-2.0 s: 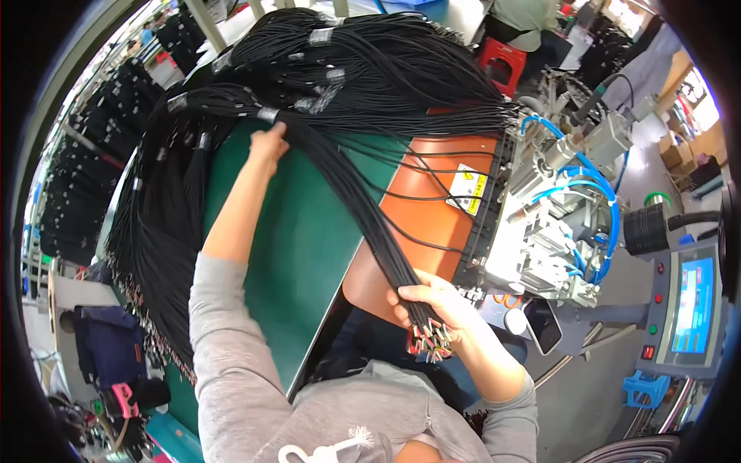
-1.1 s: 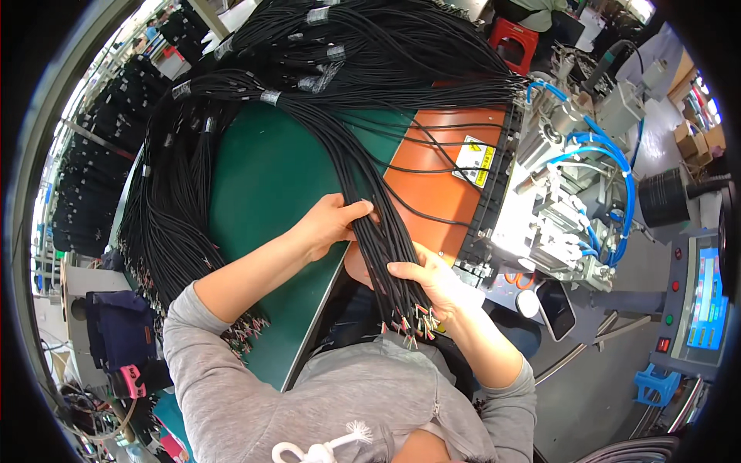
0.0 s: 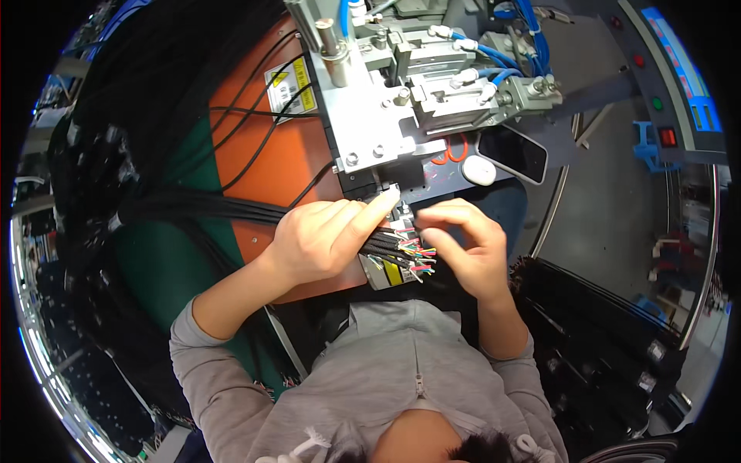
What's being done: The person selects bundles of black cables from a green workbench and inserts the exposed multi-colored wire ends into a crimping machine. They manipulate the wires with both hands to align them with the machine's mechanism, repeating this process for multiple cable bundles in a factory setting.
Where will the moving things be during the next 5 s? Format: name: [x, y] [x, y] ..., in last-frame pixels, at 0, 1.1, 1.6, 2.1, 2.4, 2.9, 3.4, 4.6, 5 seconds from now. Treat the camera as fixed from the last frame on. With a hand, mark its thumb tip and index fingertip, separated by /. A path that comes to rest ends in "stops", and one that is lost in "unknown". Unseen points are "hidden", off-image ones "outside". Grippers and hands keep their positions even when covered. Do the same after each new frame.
bundle of black cables with colored wire ends: [237, 210] [242, 211] [251, 215] [250, 214] [252, 217] [245, 213] [252, 214] [252, 214] [228, 189]
left hand: [369, 230]/[386, 193] [382, 229]/[377, 211] [376, 236]/[389, 207] [374, 213]/[394, 195] [373, 211]/[396, 193] [356, 222]/[363, 201] outside outside [331, 282]/[351, 233]
right hand: [426, 232]/[420, 211] [386, 217]/[393, 201] [414, 220]/[423, 216] [411, 192]/[415, 194] [410, 189]/[415, 192] [406, 181]/[408, 190] outside outside [611, 435]/[592, 443]

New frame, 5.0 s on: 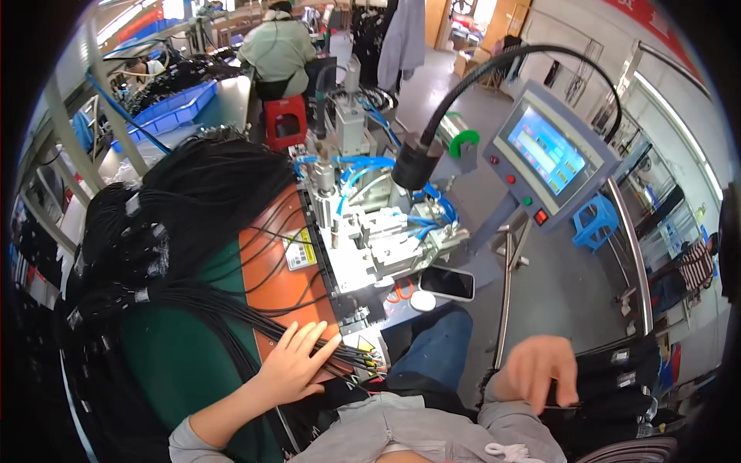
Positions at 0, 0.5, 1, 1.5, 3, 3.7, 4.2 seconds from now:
bundle of black cables with colored wire ends: [241, 313] [248, 341] [248, 341] [248, 341] [239, 327] [241, 327] [248, 334]
left hand: [322, 380]/[338, 338] outside outside outside [311, 390]/[327, 358] [340, 328]/[335, 319] [353, 335]/[343, 323]
right hand: [578, 398]/[560, 408] [558, 452]/outside outside unknown

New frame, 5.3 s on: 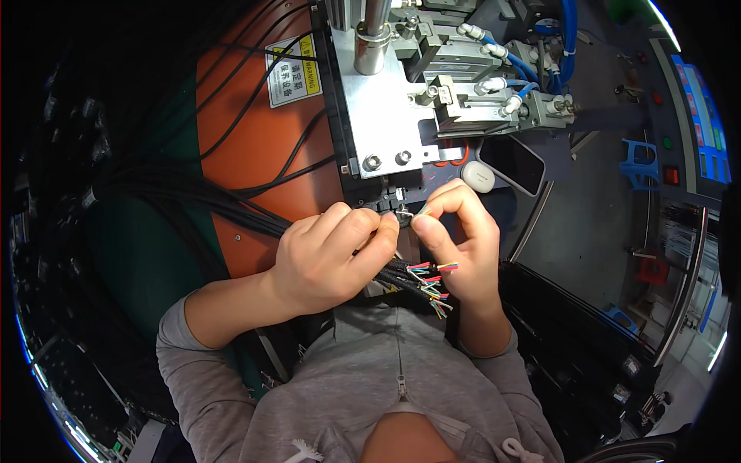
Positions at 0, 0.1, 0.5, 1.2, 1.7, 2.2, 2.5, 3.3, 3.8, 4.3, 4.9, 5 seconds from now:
left hand: [377, 237]/[386, 221] [382, 247]/[395, 219] [378, 227]/[404, 207] [374, 221]/[395, 200] [373, 215]/[390, 193] [369, 226]/[376, 206] [384, 233]/[400, 207] [388, 235]/[382, 222] [374, 235]/[387, 213] [372, 219]/[397, 199] stops
right hand: [409, 222]/[426, 219] [422, 225]/[427, 223] [417, 200]/[421, 195] [412, 192]/[416, 195] [405, 188]/[414, 188] [414, 253]/[403, 232] [409, 236]/[414, 216] [401, 214]/[417, 206] [419, 219]/[426, 216] [414, 191]/[418, 192] [410, 191]/[410, 199] [408, 192]/[409, 198]

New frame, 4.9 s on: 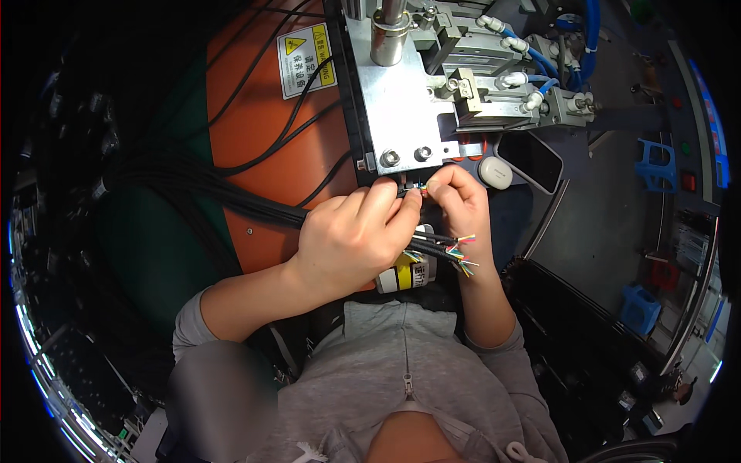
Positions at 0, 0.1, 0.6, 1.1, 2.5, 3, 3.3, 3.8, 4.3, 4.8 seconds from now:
bundle of black cables with colored wire ends: [243, 203] [241, 201] [232, 202] [228, 192] [240, 202] [242, 204] [242, 204] [246, 206] [248, 210] [242, 201]
left hand: [390, 210]/[413, 191] [390, 213]/[411, 192] [366, 214]/[375, 202] [394, 240]/[420, 205] [391, 234]/[405, 208] [391, 233]/[405, 210] [394, 227]/[405, 212] [391, 229]/[416, 208] [381, 219]/[411, 193] [383, 211]/[397, 194]
right hand: [427, 186]/[427, 194] [425, 187]/[426, 193] [420, 187]/[424, 186] [427, 226]/[434, 214] [433, 211]/[450, 208] [434, 218]/[449, 211] [427, 210]/[446, 208] [435, 204]/[442, 199] [429, 190]/[435, 191] [423, 183]/[432, 183]

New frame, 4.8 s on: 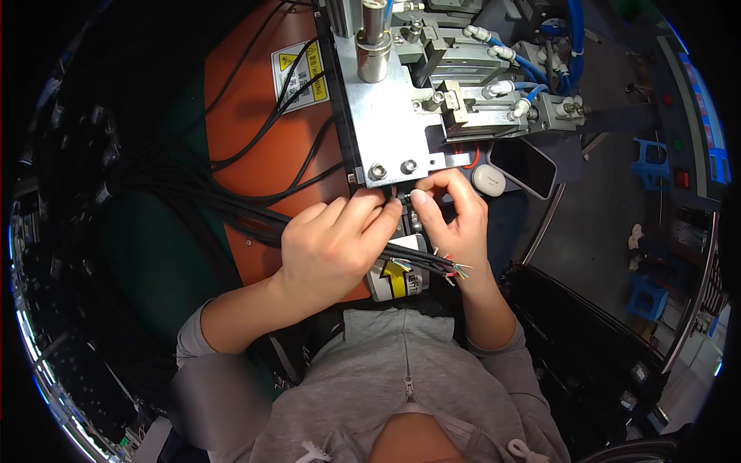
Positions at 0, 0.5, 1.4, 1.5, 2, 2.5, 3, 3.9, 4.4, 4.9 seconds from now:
left hand: [376, 221]/[390, 204] [371, 233]/[386, 214] [399, 239]/[394, 224] [397, 238]/[390, 225] [388, 234]/[394, 222] [385, 236]/[410, 214] [377, 228]/[401, 203] [371, 227]/[380, 208] [408, 255]/[391, 227] [398, 237]/[390, 227]
right hand: [415, 192]/[424, 192] [423, 264]/[420, 247] [406, 245]/[431, 224] [407, 237]/[419, 213] [416, 222]/[434, 218] [429, 201]/[432, 198] [421, 199]/[427, 200] [417, 245]/[418, 227] [417, 231]/[431, 210] [405, 219]/[413, 204]

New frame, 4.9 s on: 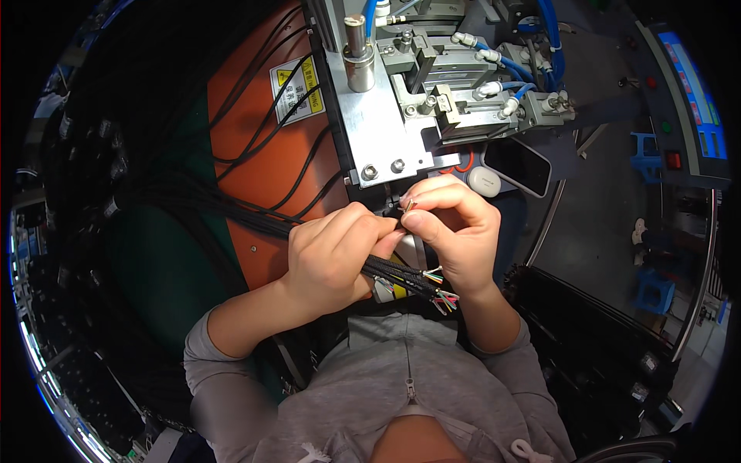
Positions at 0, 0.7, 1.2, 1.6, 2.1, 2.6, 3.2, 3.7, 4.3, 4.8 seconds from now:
left hand: [396, 237]/[387, 227] [381, 232]/[406, 212] [378, 223]/[402, 203] [378, 221]/[390, 203] [387, 231]/[398, 201] [398, 241]/[395, 222] [385, 234]/[384, 234] [387, 236]/[399, 220] [381, 225]/[406, 208] [379, 223]/[401, 205]
right hand: [401, 218]/[407, 204] [420, 204]/[425, 200] [415, 199]/[422, 201] [411, 196]/[416, 196] [421, 246]/[428, 229] [414, 227]/[426, 213] [413, 221]/[428, 214] [423, 224]/[434, 221] [420, 200]/[425, 196] [418, 199]/[421, 201]

